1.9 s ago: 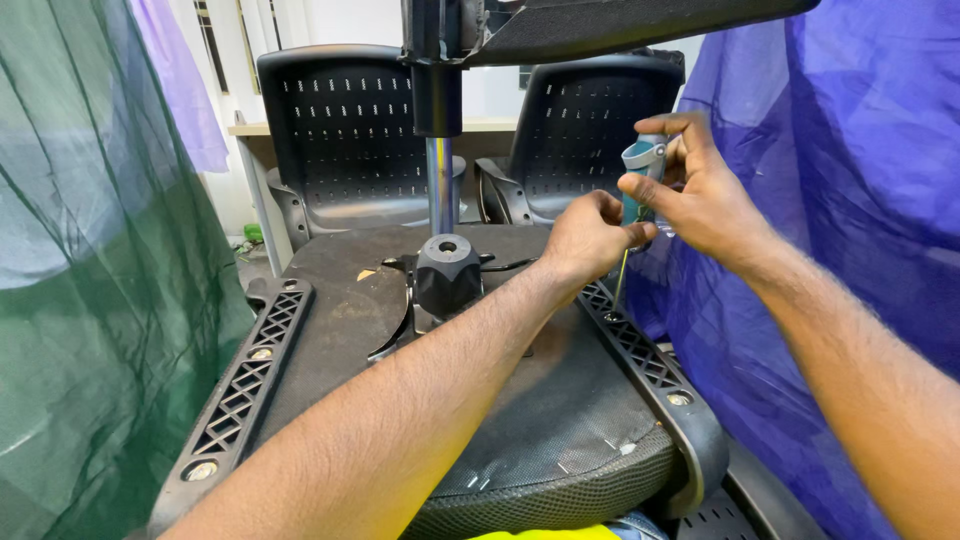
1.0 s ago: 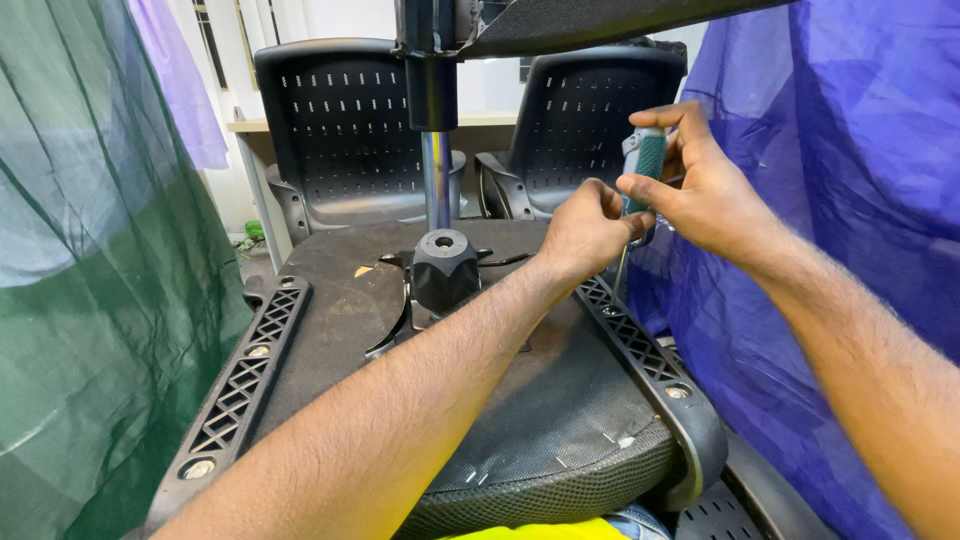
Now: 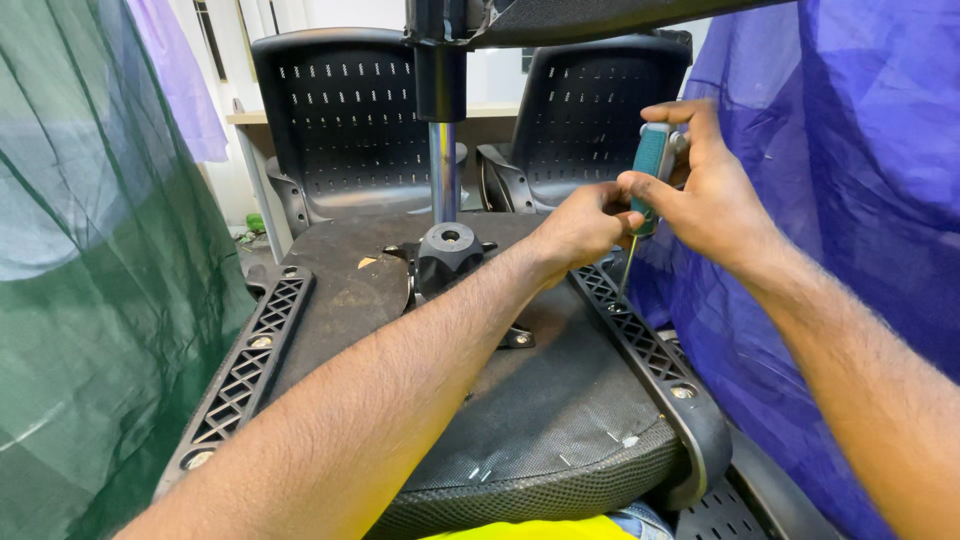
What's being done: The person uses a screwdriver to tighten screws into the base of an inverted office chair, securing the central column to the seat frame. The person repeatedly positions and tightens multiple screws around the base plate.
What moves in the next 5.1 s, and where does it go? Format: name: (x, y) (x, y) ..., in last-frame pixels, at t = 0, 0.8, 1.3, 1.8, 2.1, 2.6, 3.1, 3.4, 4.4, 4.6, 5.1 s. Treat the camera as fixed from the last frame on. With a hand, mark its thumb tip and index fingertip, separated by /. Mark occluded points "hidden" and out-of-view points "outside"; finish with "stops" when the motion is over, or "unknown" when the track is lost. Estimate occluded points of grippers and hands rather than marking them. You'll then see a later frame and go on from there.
teal-handled screwdriver: (645, 187) (653, 191) (644, 183) (651, 188) (649, 186) (647, 184) (649, 185) (644, 183) (644, 196) (628, 223) (664, 235)
small metal screw: hidden hidden hidden hidden hidden hidden hidden hidden (460, 382) (462, 382) (480, 341)
left hand: (642, 213)/(646, 204) (647, 229)/(653, 228) (659, 222)/(621, 203) (651, 223)/(643, 213) (656, 218)/(631, 213) (657, 219)/(627, 201) (657, 225)/(623, 211) (650, 221)/(631, 208) (460, 348)/(483, 331) (454, 399)/(473, 377) (478, 355)/(481, 338)
right hand: (623, 181)/(650, 114) (635, 185)/(666, 122) (620, 173)/(635, 109) (635, 179)/(655, 113) (632, 178)/(660, 110) (652, 171)/(651, 108) (633, 175)/(660, 112) (655, 174)/(653, 112) (644, 178)/(682, 109) (626, 197)/(655, 125) (672, 201)/(718, 149)

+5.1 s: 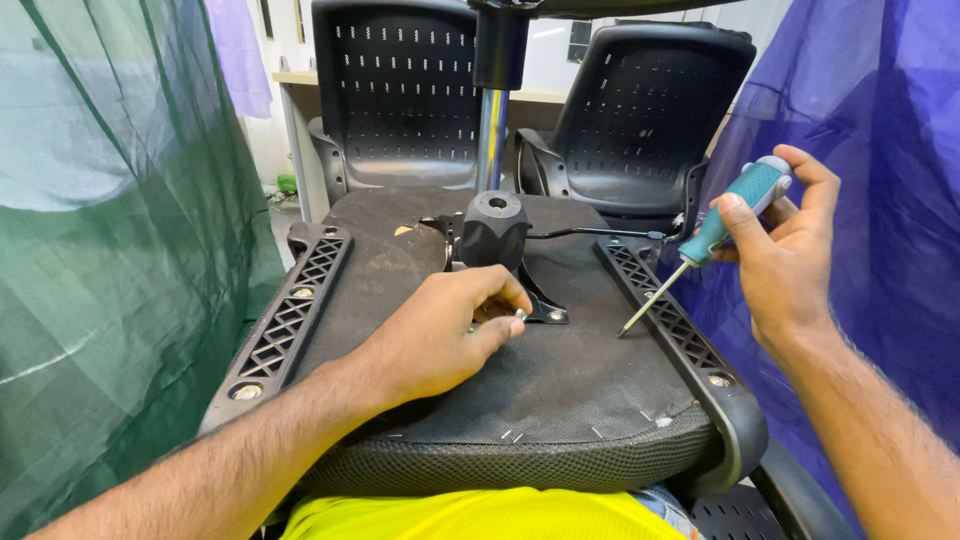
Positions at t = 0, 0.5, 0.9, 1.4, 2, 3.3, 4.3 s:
teal-handled screwdriver: (711, 234) (704, 227) (773, 170) (762, 182) (769, 128) (647, 143) (643, 150)
small metal screw: (519, 315) (564, 275) (586, 277) (603, 276) (635, 230) (602, 247) (612, 245)
left hand: (517, 328)/(520, 312) (563, 285)/(570, 275) (587, 289)/(586, 279) (604, 288)/(599, 275) (627, 238)/(623, 230) (590, 248)/(576, 239) (631, 182)/(619, 164)
right hand: (725, 200)/(779, 152) (714, 199)/(768, 140) (820, 147)/(915, 87) (806, 151)/(887, 112) (784, 103)/(870, 47) (641, 130)/(671, 72) (635, 147)/(673, 99)

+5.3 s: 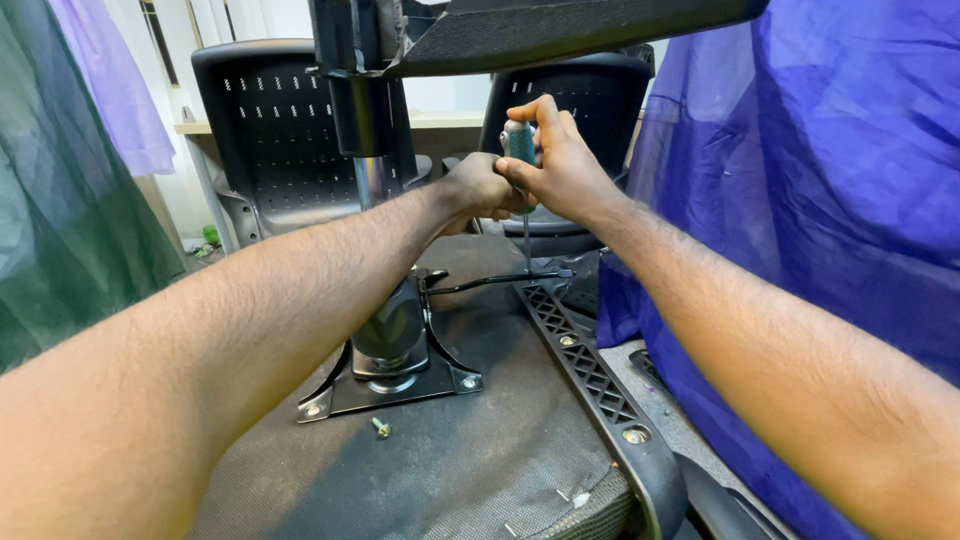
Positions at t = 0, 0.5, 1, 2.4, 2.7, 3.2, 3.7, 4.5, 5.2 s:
left hand: (530, 203)/(532, 197) (541, 208)/(532, 201) (539, 199)/(538, 198) (536, 206)/(528, 177) (538, 200)/(524, 168) (537, 203)/(536, 185) (544, 197)/(537, 193) (534, 202)/(524, 185) (539, 201)/(535, 193)
right hand: (504, 167)/(519, 114) (512, 175)/(538, 123) (534, 165)/(529, 118) (528, 169)/(525, 118) (509, 171)/(535, 121) (529, 169)/(541, 117) (532, 165)/(529, 117) stops

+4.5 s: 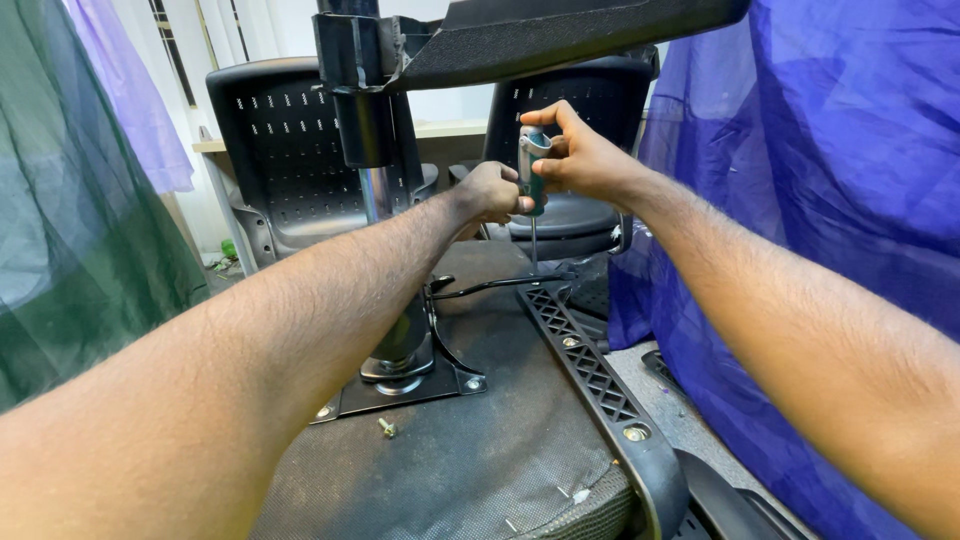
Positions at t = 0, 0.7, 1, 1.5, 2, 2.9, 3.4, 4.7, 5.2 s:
left hand: (537, 202)/(527, 185) (542, 201)/(538, 194) (553, 207)/(544, 198) (549, 212)/(514, 171) (546, 203)/(530, 173) (545, 197)/(531, 177) (549, 206)/(554, 196) (556, 214)/(551, 204) (543, 207)/(545, 194)
right hand: (537, 163)/(530, 122) (533, 165)/(529, 122) (523, 167)/(547, 123) (542, 158)/(543, 123) (525, 165)/(544, 123) (537, 162)/(540, 120) (511, 168)/(538, 117) (521, 94)/(531, 126) (521, 101)/(525, 122)

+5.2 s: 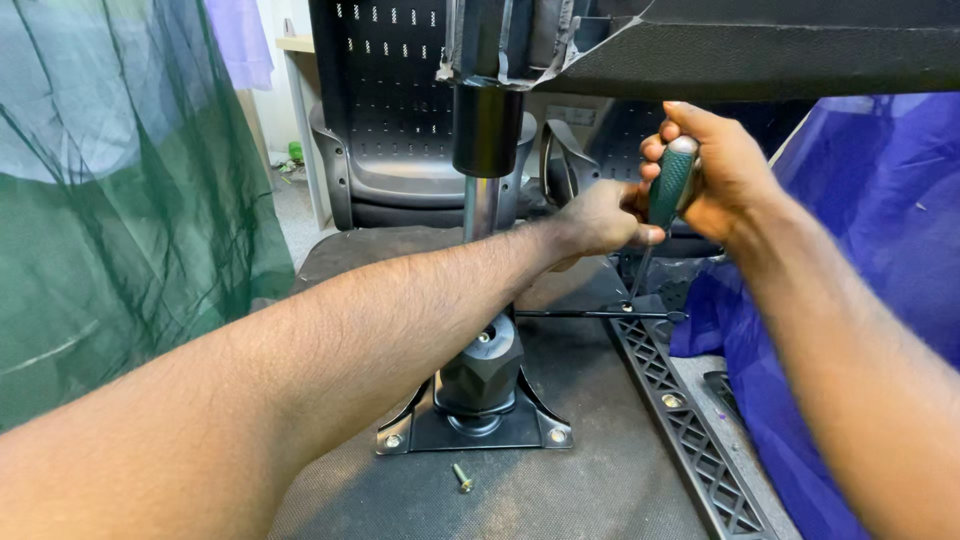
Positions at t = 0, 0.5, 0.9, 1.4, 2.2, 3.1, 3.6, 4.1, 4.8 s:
teal-handled screwdriver: (665, 201) (648, 219) (665, 200) (670, 212) (663, 211) (670, 205) (662, 202) (651, 212) (657, 212)
left hand: (659, 240)/(662, 221) (649, 241)/(651, 236) (663, 241)/(657, 230) (673, 245)/(659, 230) (666, 241)/(659, 239) (661, 238)/(650, 236) (653, 235)/(659, 233) (644, 237)/(653, 235) (655, 237)/(652, 240)
right hand: (676, 105)/(674, 135) (710, 100)/(673, 146) (671, 103)/(684, 145) (735, 102)/(698, 145) (690, 100)/(681, 146) (666, 99)/(688, 151) (675, 101)/(671, 143) (695, 103)/(671, 153) (676, 96)/(684, 152)

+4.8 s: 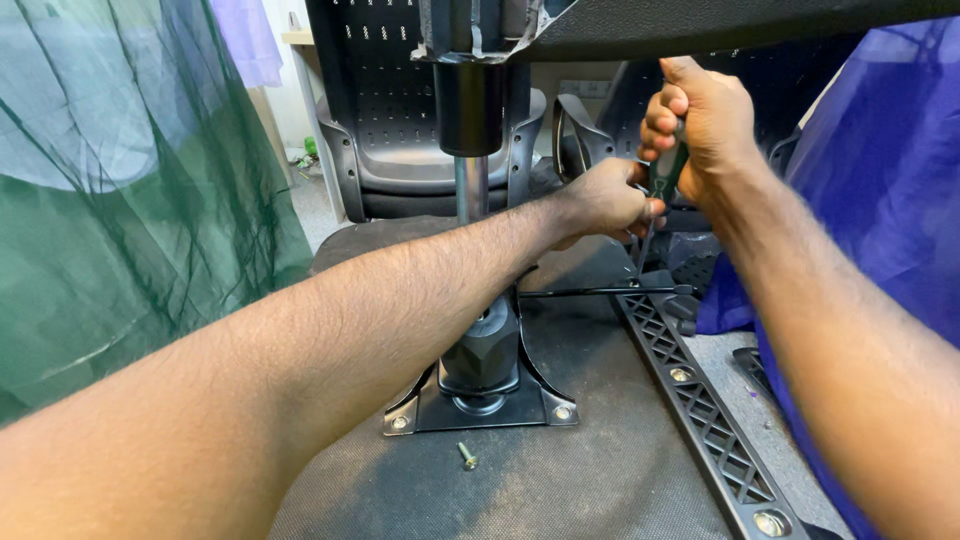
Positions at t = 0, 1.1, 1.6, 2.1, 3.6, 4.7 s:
teal-handled screwdriver: (663, 179) (646, 204) (663, 173) stops
right hand: (676, 51)/(687, 112) (680, 52)/(656, 116) (662, 45)/(678, 107) (682, 56)/(676, 104) (658, 52)/(698, 110) (667, 55)/(671, 103)

